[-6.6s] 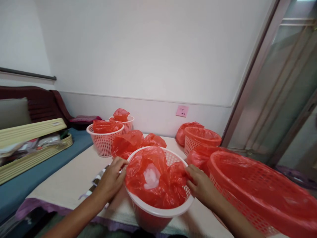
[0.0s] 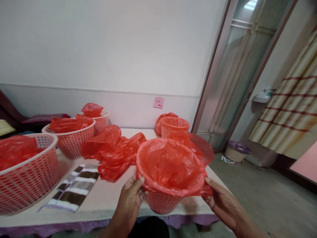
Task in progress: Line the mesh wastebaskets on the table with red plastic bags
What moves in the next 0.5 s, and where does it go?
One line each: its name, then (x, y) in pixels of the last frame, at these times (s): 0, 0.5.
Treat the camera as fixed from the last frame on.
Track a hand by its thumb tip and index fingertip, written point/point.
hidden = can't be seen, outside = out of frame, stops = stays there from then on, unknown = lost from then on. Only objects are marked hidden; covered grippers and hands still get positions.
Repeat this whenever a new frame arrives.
left hand: (146, 176)/(144, 177) (150, 170)/(145, 176)
right hand: (202, 179)/(202, 177) (204, 172)/(209, 177)

